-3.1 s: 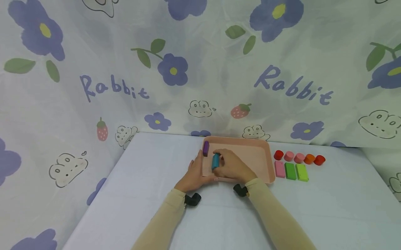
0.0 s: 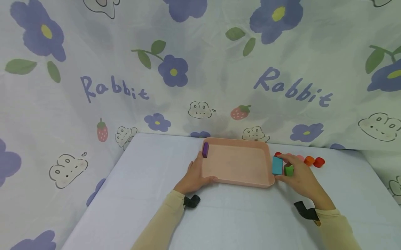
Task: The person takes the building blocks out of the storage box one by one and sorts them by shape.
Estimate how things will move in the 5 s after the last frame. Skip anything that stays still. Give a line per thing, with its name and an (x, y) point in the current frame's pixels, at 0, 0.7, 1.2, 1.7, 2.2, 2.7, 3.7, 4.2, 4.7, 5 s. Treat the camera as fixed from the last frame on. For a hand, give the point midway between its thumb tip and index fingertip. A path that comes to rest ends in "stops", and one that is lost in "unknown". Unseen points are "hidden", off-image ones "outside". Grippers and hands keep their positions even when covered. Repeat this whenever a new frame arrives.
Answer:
blue rectangular block: (278, 166) (292, 170) (301, 173) (308, 174) stops
right hand: (271, 168) (286, 172) (296, 175) (305, 176) (309, 177) (309, 176) (308, 175) (310, 176) (302, 171) (293, 168)

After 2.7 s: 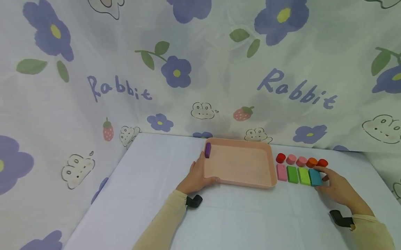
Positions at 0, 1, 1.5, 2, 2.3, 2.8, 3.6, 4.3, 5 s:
right hand: (312, 179) (311, 178) (313, 179) (305, 174) (296, 171) (280, 161) (259, 150) (240, 142) (218, 145)

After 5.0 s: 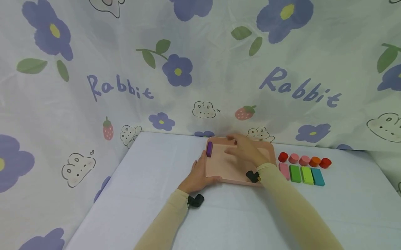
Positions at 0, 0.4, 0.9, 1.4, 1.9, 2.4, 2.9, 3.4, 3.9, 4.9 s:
purple rectangular block: (209, 149) (209, 149) (209, 149) (209, 149) (211, 148) (215, 149) (219, 148) (225, 149) (234, 152) (253, 158)
right hand: (219, 144) (210, 146) (201, 150) (201, 152) (202, 152) (207, 151) (211, 148) (217, 150) (226, 153) (245, 159)

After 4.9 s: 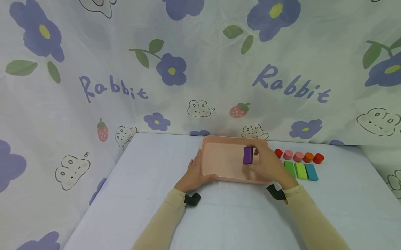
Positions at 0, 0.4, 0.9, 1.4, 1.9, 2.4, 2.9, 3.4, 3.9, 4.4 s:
purple rectangular block: (248, 155) (256, 157) (271, 159) (283, 161) (296, 164) (306, 167) (318, 168) (323, 169) stops
right hand: (240, 156) (249, 159) (264, 160) (276, 163) (290, 167) (302, 171) (315, 172) (321, 172) stops

